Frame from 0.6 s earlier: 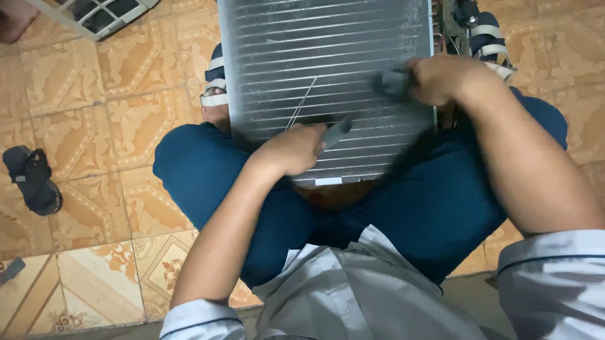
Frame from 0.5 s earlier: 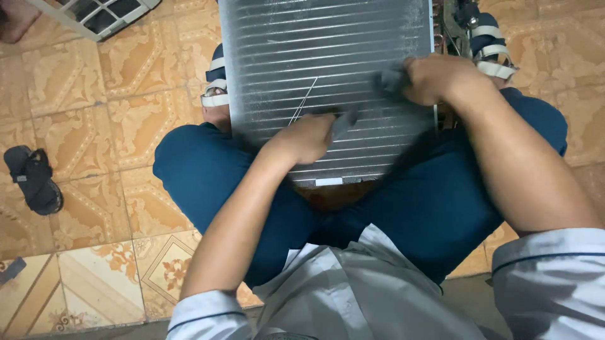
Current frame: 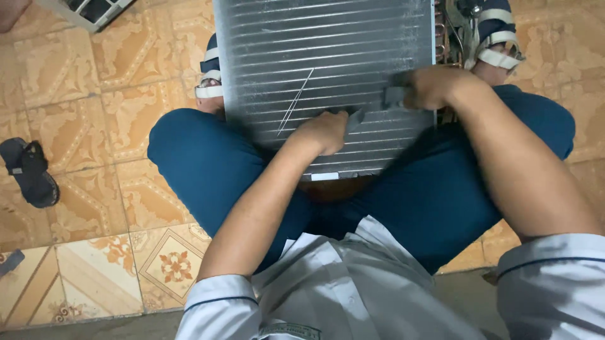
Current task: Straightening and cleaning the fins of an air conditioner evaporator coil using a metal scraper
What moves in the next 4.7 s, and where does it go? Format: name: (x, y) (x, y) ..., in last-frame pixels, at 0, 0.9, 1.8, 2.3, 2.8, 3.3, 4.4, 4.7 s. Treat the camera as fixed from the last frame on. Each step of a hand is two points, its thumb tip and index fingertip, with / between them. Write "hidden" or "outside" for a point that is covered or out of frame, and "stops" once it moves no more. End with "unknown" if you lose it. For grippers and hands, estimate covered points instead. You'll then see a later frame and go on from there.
gray metal scraper: (355, 119) (361, 113) (343, 100) (347, 107) (360, 107) stops
gray metal scraper: (394, 96) (391, 97) (384, 94) (380, 95) (379, 98) (375, 101) stops
left hand: (335, 137)/(340, 124) (346, 132)/(345, 121) (325, 114)/(329, 101) (339, 115)/(338, 111) (351, 110)/(348, 112) (347, 116)/(345, 118) (349, 115)/(347, 115) (349, 119)/(349, 121)
right hand: (416, 103)/(419, 99) (411, 107)/(409, 105) (395, 100)/(410, 101) (389, 98)/(404, 103) (391, 105)/(404, 107) (385, 106)/(398, 110) stops

